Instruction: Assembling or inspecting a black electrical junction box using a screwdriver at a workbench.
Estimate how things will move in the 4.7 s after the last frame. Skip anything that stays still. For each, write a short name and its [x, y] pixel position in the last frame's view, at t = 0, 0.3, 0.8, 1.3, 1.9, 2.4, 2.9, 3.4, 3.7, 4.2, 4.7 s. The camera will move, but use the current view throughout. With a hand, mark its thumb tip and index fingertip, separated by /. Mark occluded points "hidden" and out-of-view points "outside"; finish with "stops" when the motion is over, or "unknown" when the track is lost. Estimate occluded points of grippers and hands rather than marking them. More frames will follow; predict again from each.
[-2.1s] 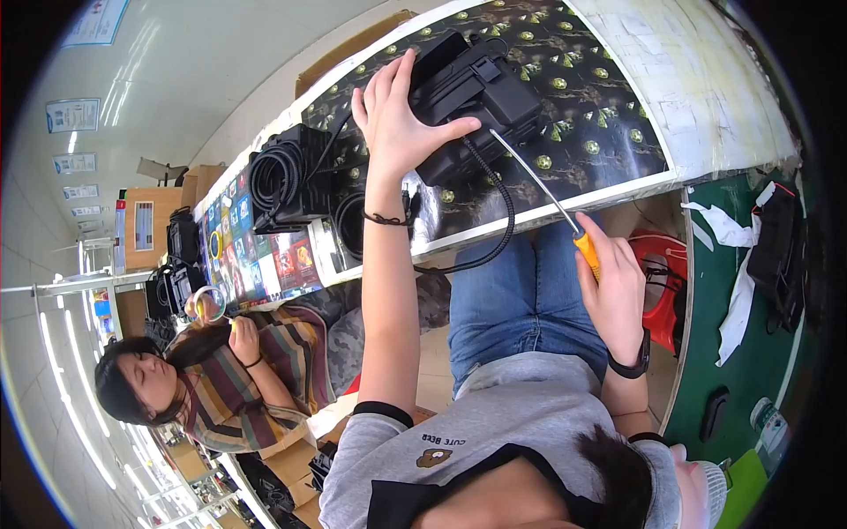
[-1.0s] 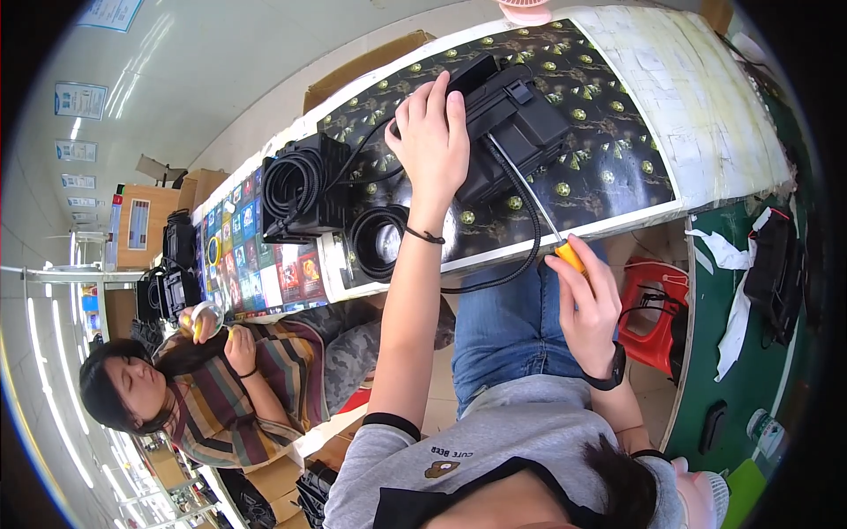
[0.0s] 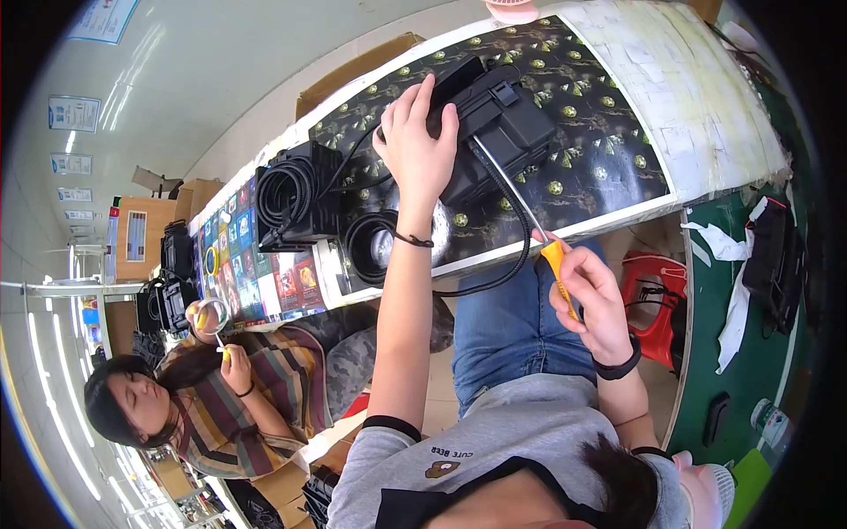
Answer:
yellow-handled screwdriver: [547, 242] [532, 251] [521, 253] [518, 259] [617, 131] [624, 148] [616, 132] [621, 136] [621, 136] [624, 136] [627, 128]
black plastic junction box: [487, 130] [485, 129] [487, 129] [477, 128] [506, 179] [512, 186] [513, 170] [513, 164] [514, 163] [513, 161] [518, 154]
coiled black cable: [376, 247] [376, 247] [376, 247] [376, 247] [376, 247] [376, 247] [376, 247] [375, 259] [351, 231] [488, 157] [497, 153]
left hand: [453, 108]/[433, 79] [449, 108]/[428, 80] [449, 108]/[427, 81] [441, 114]/[421, 87] [472, 178]/[475, 164] [487, 168]/[480, 163] [443, 179]/[426, 160] [410, 269]/[378, 252] [410, 260]/[367, 252] [550, 238]/[542, 175] [586, 218]/[628, 167]
right hand: [562, 276]/[553, 281] [538, 295]/[526, 286] [524, 288]/[517, 283] [531, 286]/[526, 239] [581, 149]/[596, 126] [575, 165]/[602, 140] [587, 144]/[599, 125] [597, 147]/[601, 129] [597, 146]/[601, 129] [601, 145]/[606, 129] [609, 148]/[607, 131]

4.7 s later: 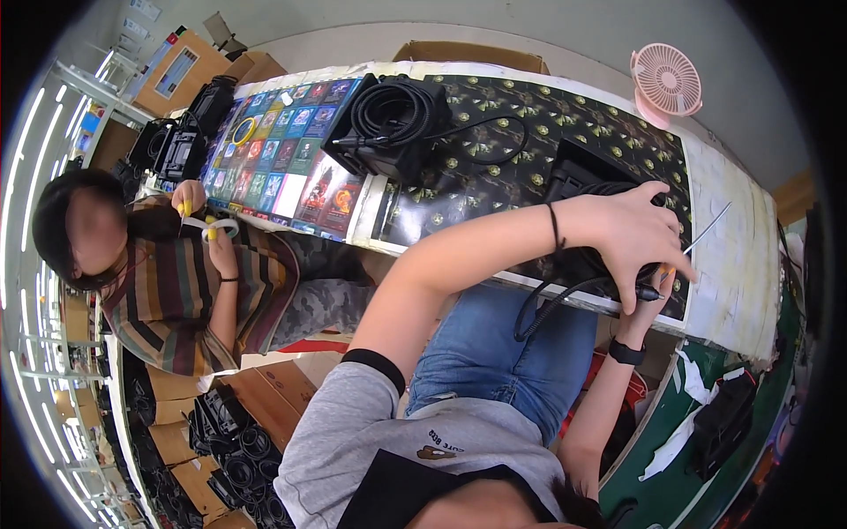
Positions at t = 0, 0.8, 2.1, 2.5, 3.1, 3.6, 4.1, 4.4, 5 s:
yellow-handled screwdriver: [680, 255] [673, 251] [680, 287] [720, 414] hidden [790, 330] [613, 289] [690, 281] [663, 254]
black plastic junction box: [598, 218] [484, 159] [411, 110] [417, 110] [410, 109] stops
coiled black cable: [611, 212] [497, 145] [401, 79] [408, 77] [399, 77] stops
black plastic junction box: [721, 423] [721, 423] [721, 423] [726, 426] [774, 416] [786, 277] [575, 222] [575, 232] [566, 238]
small white battery with red wires: hidden hidden [736, 377] [736, 377] hidden [797, 241] [519, 259] [519, 259] [513, 279]
left hand: [632, 300]/[682, 284] [555, 133]/[535, 113] [434, 80]/[430, 52] [447, 73]/[450, 56] [546, 247]/[559, 221] [549, 246]/[559, 213] [515, 243]/[480, 181] [525, 277]/[534, 250] [520, 322]/[543, 321]
right hand: [660, 260]/[664, 247] [649, 248]/[660, 237] [666, 284]/[669, 275] [711, 417]/[725, 416] unknown

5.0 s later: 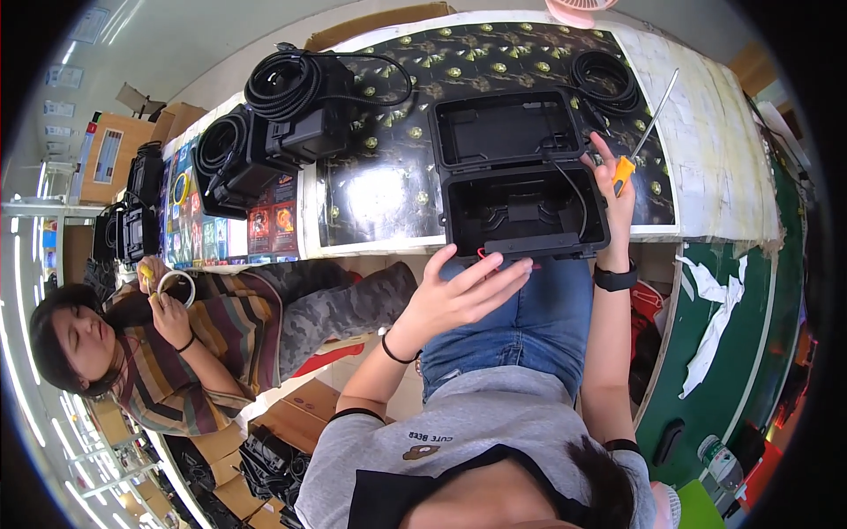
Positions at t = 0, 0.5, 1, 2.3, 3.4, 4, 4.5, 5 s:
yellow-handled screwdriver: [630, 160] [632, 164] [645, 187] [643, 185] [684, 192] [669, 152] [675, 185] [674, 217]
black plastic junction box: [519, 176] [519, 177] [518, 192] [519, 189] [525, 211] [527, 186] [524, 158] [510, 181]
small white battery with red wires: [466, 243] [466, 262] [464, 238] [481, 234] [484, 227] stops
left hand: [496, 280]/[519, 273] [453, 272]/[454, 262] [450, 261]/[456, 242] [509, 282]/[501, 237] [551, 286]/[561, 276] [553, 274]/[567, 266] [546, 261]/[557, 206] [486, 255]/[466, 222]
right hand: [595, 161]/[605, 168] [590, 182]/[612, 179] [593, 202]/[622, 199] [595, 198]/[621, 199] [641, 183]/[654, 201] [621, 163]/[641, 174] [627, 182]/[642, 190] [617, 217]/[636, 212]

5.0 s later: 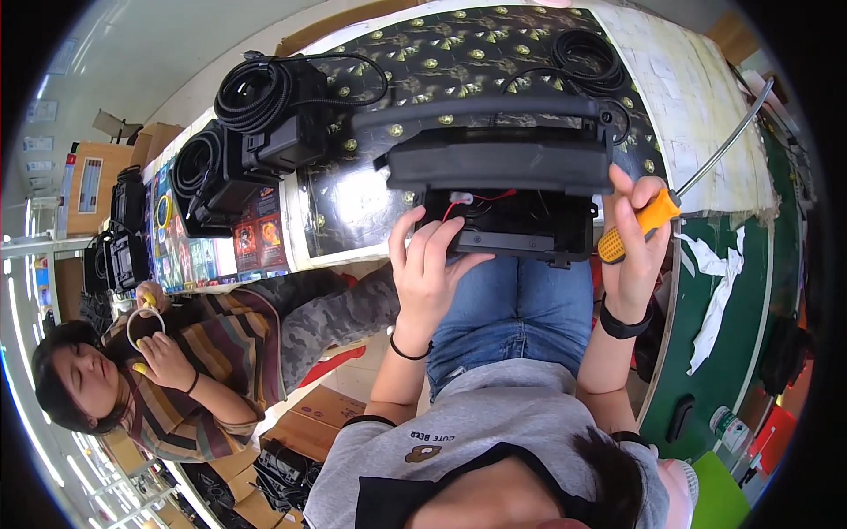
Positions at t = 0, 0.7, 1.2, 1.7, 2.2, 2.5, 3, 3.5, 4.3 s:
yellow-handled screwdriver: [674, 198] [658, 191] [642, 194] [658, 191] [646, 184] [665, 183] [555, 52] [524, 39] [495, 35]
black plastic junction box: [500, 175] [501, 171] [500, 167] [496, 160] [501, 163] [501, 161] [495, 157] [493, 137] [493, 137]
left hand: [481, 250]/[456, 220] [479, 242]/[406, 225] [474, 217]/[430, 191] [477, 208]/[429, 179] [484, 212]/[440, 189] [485, 210]/[441, 185] [487, 204]/[435, 171] [431, 77]/[423, 57] [493, 90]/[475, 43]
right hand: [615, 202]/[634, 196] [610, 195]/[621, 186] [601, 191]/[606, 182] [614, 186]/[620, 178] [610, 187]/[611, 179] [635, 184]/[627, 169] [552, 69]/[564, 47] [523, 53]/[531, 31] [516, 52]/[519, 37]

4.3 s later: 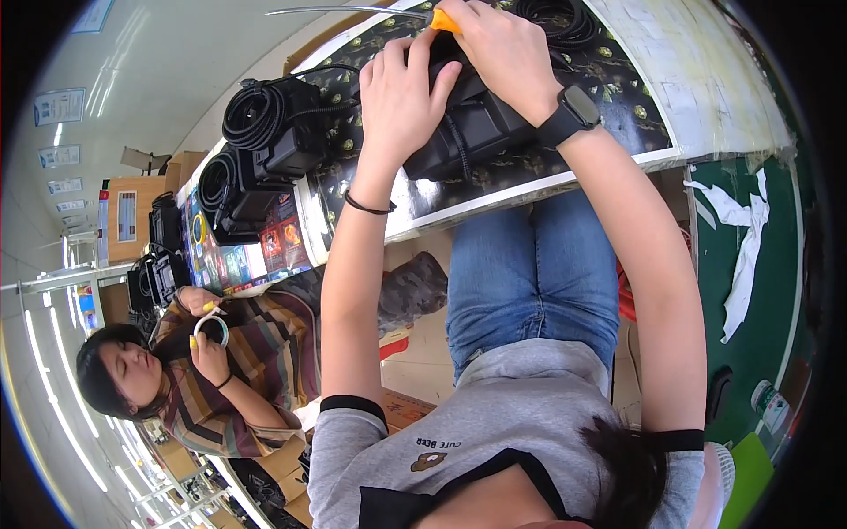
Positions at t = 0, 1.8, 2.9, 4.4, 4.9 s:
yellow-handled screwdriver: [434, 17] [540, 206] [526, 214] [607, 188] [623, 176]
black plastic junction box: [463, 112] [462, 101] [451, 93] [421, 65] [426, 95]
left hand: [458, 69]/[430, 30] [423, 65]/[426, 52] [393, 64]/[410, 52] [389, 31]/[385, 28] [415, 99]/[357, 59]
right hand: [460, 27]/[456, 13] [556, 248]/[551, 242] [541, 247]/[537, 217] [596, 218]/[579, 197] [597, 199]/[592, 182]

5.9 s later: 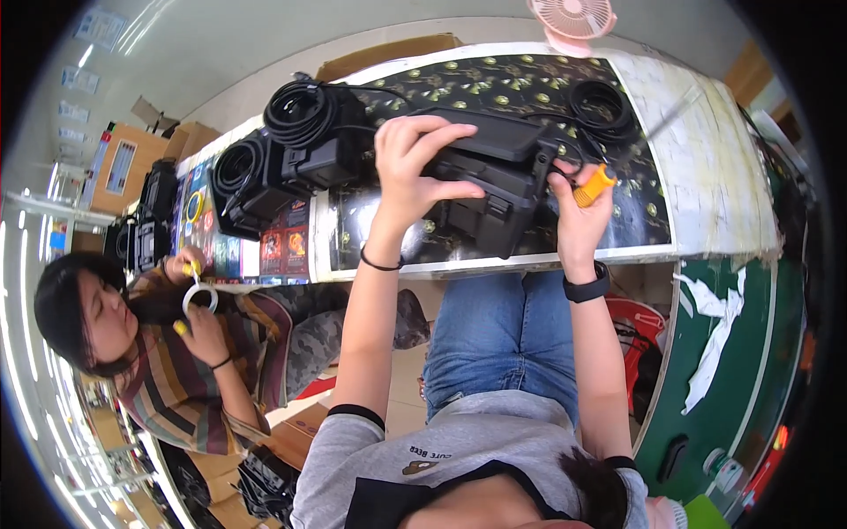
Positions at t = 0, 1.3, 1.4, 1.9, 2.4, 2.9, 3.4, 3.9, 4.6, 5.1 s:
yellow-handled screwdriver: [609, 171] [629, 217] [634, 223] [693, 251] [530, 214] [638, 183] [591, 174] [575, 179] stops
black plastic junction box: [483, 179] [448, 153] [447, 150] [433, 166] [493, 183] [441, 113] [396, 113] stops
coiled black cable: [600, 107] [600, 190] [603, 200] [625, 228] [503, 175] [440, 88] [386, 81] stops
left hand: [484, 193]/[464, 131] [410, 177]/[384, 168] [402, 175]/[374, 167] [388, 197]/[371, 184] [483, 249]/[412, 211] [493, 154]/[482, 122] [470, 139]/[459, 106] [638, 272]/[663, 234] [647, 282]/[670, 245] [647, 279]/[678, 241]
right hand: [548, 174]/[576, 179] [599, 234]/[620, 219] [599, 243]/[620, 225] [648, 261]/[671, 253] [510, 240]/[535, 218] [612, 186]/[619, 193] [587, 204]/[604, 179] [743, 118]/[753, 115] [786, 206]/[791, 224] [801, 212]/[800, 239]

